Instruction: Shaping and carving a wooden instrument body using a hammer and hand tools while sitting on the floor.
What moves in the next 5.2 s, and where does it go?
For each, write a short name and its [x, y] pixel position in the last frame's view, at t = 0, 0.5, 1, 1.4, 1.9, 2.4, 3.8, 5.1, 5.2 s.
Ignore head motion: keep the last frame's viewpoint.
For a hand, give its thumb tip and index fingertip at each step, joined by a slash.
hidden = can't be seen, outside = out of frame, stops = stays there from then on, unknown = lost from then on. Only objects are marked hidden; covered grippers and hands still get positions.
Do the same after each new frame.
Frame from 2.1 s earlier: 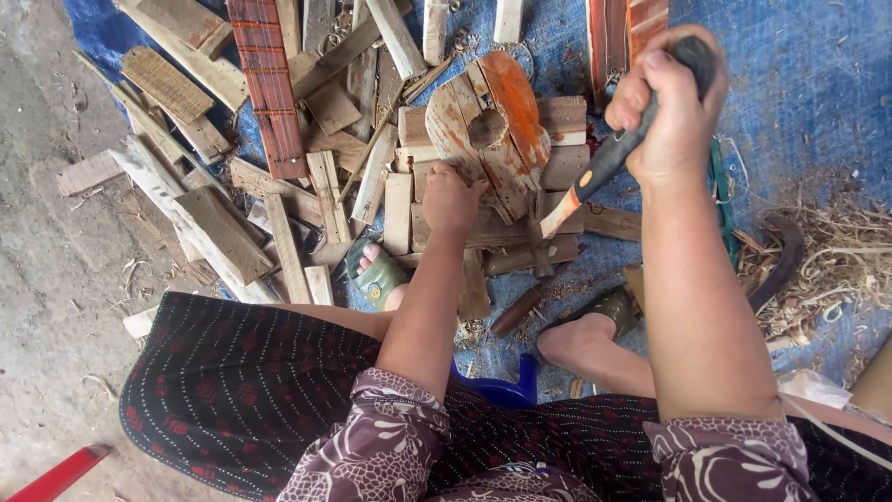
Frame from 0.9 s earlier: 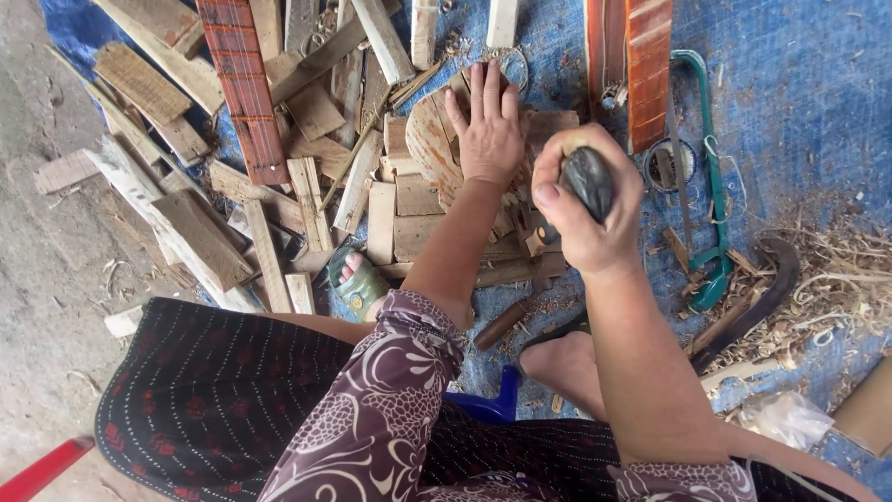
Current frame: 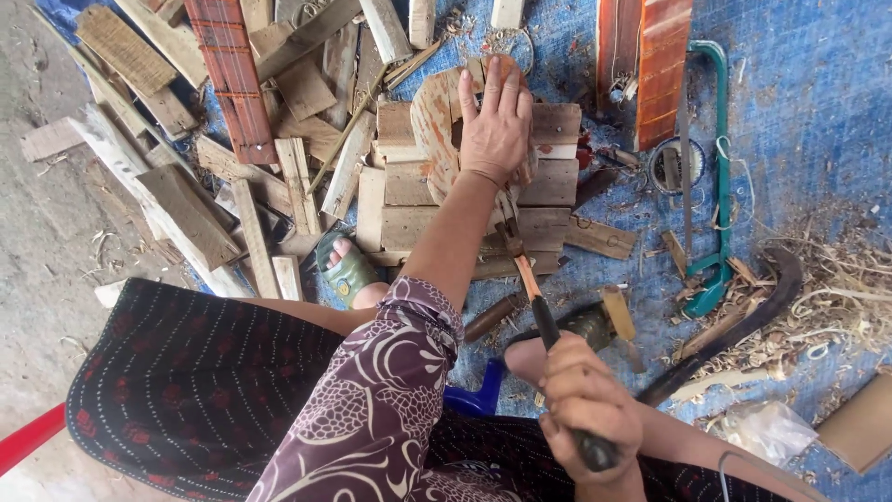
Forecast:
claw hammer with black grip: [544, 321] [552, 352] [598, 351] [526, 358] [529, 344] [583, 304] [615, 348] [588, 319] [587, 317]
guitar-shaped wooden body panel: [471, 139] [474, 145] [474, 152] [474, 146] [468, 147] [469, 146] [475, 142] [448, 90] [451, 97]
left hand: [526, 108]/[519, 90] [526, 110]/[522, 96] [522, 111]/[520, 90] [519, 114]/[517, 100] [517, 108]/[513, 90] [524, 110]/[517, 96] [548, 166]/[526, 146] [448, 189]/[444, 140] [449, 167]/[455, 143]
right hand: [539, 425]/[549, 422] [551, 468]/[561, 470] [656, 449]/[679, 448] [495, 493]/[495, 486] [496, 484]/[485, 474] [691, 378]/[657, 311] [738, 385]/[673, 344] [606, 292]/[599, 296] [606, 291]/[599, 296]

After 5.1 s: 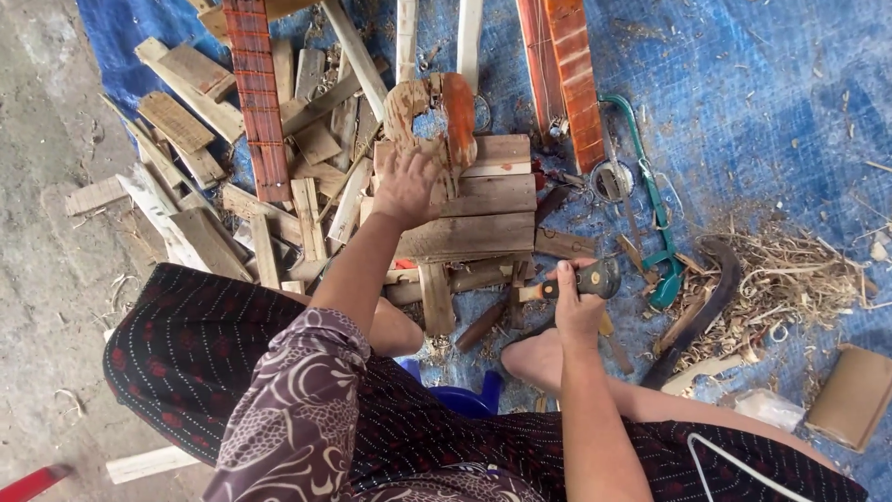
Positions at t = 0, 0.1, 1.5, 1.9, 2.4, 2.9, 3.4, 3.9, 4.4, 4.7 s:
claw hammer with black grip: [553, 289] [552, 288] [561, 286] [576, 291] [698, 320] [688, 323] [686, 326] [713, 321] [730, 328] [735, 324]
guitar-shaped wooden body panel: [429, 134] [432, 137] [500, 209] [497, 219] [480, 269] [475, 285] [459, 297] [487, 299] [511, 292] [514, 286]
left hand: [434, 211]/[429, 171] [433, 191]/[437, 171] [503, 181]/[516, 163] [522, 200]/[515, 187] [514, 247]/[508, 235] [508, 276]/[506, 262] [513, 298]/[509, 284] [535, 282]/[541, 261] [558, 287]/[552, 258] [559, 265]/[548, 236]
right hand: [563, 261]/[559, 270] [563, 261]/[560, 270] [561, 260]/[551, 279] [595, 256]/[571, 281] [864, 369]/[783, 338] [859, 366]/[766, 339] [857, 357]/[765, 338] [865, 362]/[791, 329] [880, 367]/[808, 326] [888, 372]/[809, 336]

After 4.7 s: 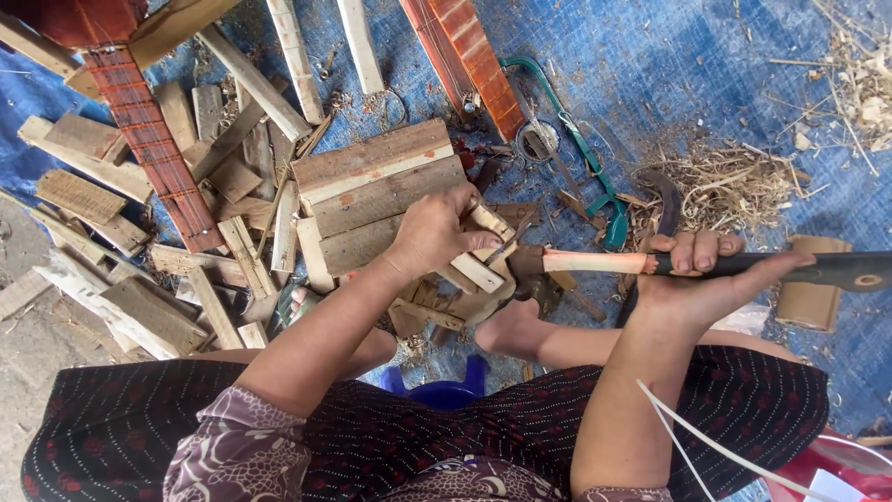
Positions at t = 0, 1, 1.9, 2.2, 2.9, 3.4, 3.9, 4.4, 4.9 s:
claw hammer with black grip: [661, 264] [614, 295] [598, 284] [646, 275] [552, 256] [556, 257] [639, 276] [637, 281] [645, 282]
guitar-shaped wooden body panel: [453, 279] [410, 273] [421, 282] [405, 250] [441, 269] [448, 272] [416, 275] [418, 285] [426, 289]
left hand: [491, 245]/[472, 220] [482, 270]/[473, 236] [477, 250]/[454, 227] [429, 195]/[406, 184] [495, 252]/[477, 215] [494, 264]/[483, 217] [459, 248]/[445, 230] [466, 270]/[451, 249] [472, 272]/[465, 248]
right hand: [805, 276]/[729, 258] [643, 327]/[617, 301] [622, 316]/[604, 289] [742, 302]/[695, 284] [509, 243]/[508, 233] [511, 244]/[511, 252] [714, 281]/[678, 263] [777, 305]/[713, 272] [803, 298]/[729, 276]

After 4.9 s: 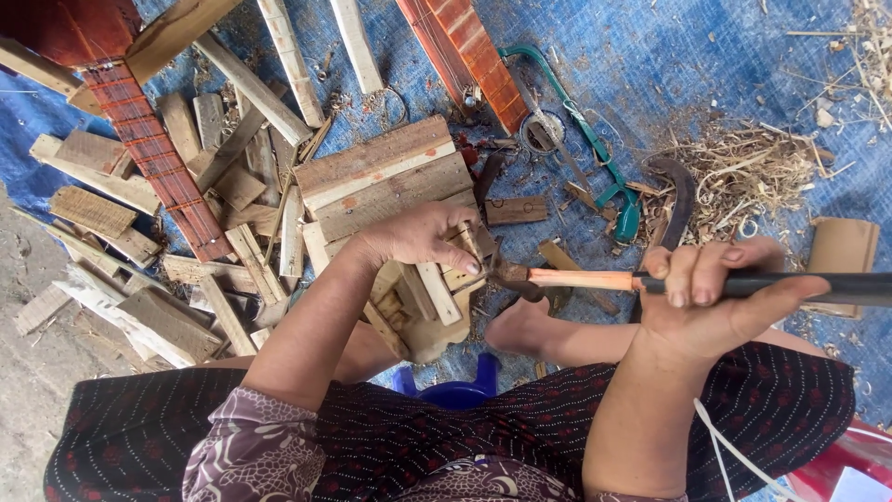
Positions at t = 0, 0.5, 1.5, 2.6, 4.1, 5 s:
claw hammer with black grip: [648, 282] [679, 276] [655, 294] [588, 285] [648, 277] [679, 274]
guitar-shaped wooden body panel: [429, 293] [462, 293] [435, 280] [473, 296] [472, 247] [480, 231]
left hand: [475, 275]/[467, 251] [494, 248]/[479, 232] [501, 261]/[480, 244] [491, 226]/[479, 232] [491, 222]/[482, 201] [501, 237]/[528, 189]
right hand: [816, 295]/[736, 273] [850, 307]/[781, 261] [750, 323]/[711, 296] [597, 317]/[586, 285] [819, 332]/[727, 289] [857, 339]/[770, 286]

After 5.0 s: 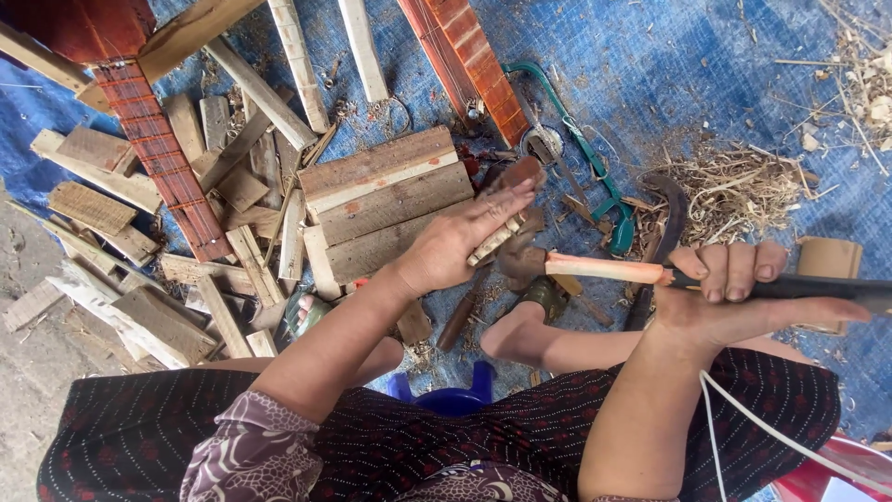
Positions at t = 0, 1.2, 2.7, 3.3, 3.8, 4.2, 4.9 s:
claw hammer with black grip: [675, 278] [612, 335] [581, 300] [627, 278] [573, 233] [573, 254] [577, 242]
guitar-shaped wooden body panel: [481, 234] [426, 247] [463, 287] [447, 246] [440, 232] [432, 245] [445, 248]
left hand: [501, 241]/[529, 194] [454, 307]/[488, 293] [470, 261]/[471, 267] [417, 199]/[430, 196] [401, 189]/[405, 175] [391, 175]/[406, 174] [412, 160]/[435, 157]
right hand: [844, 340]/[762, 289] [692, 360]/[693, 373] [707, 402]/[626, 306] [685, 291]/[654, 263] [552, 240]/[556, 227] [557, 253]/[555, 237] [474, 254]/[495, 204]

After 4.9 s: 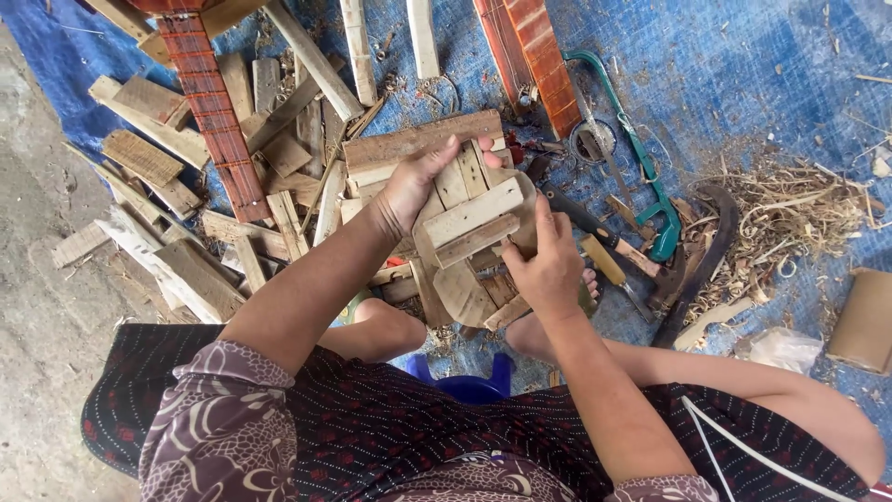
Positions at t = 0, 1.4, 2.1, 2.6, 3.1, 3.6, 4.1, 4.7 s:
guitar-shaped wooden body panel: [481, 234] [480, 228] [482, 231] [485, 227] [485, 217] [489, 211] [498, 203] [489, 200]
left hand: [462, 139]/[484, 139] [444, 132]/[479, 130] [434, 132]/[476, 126] [445, 133]/[484, 130] [495, 152]/[523, 139] [516, 189]/[514, 146] [524, 209]/[526, 128] [461, 134]/[507, 175]
right hand: [508, 244]/[537, 196] [530, 463]/[497, 454] [566, 342]/[569, 323] outside [574, 227]/[578, 226] [468, 246]/[497, 192] [483, 250]/[505, 195] [517, 276]/[531, 182]

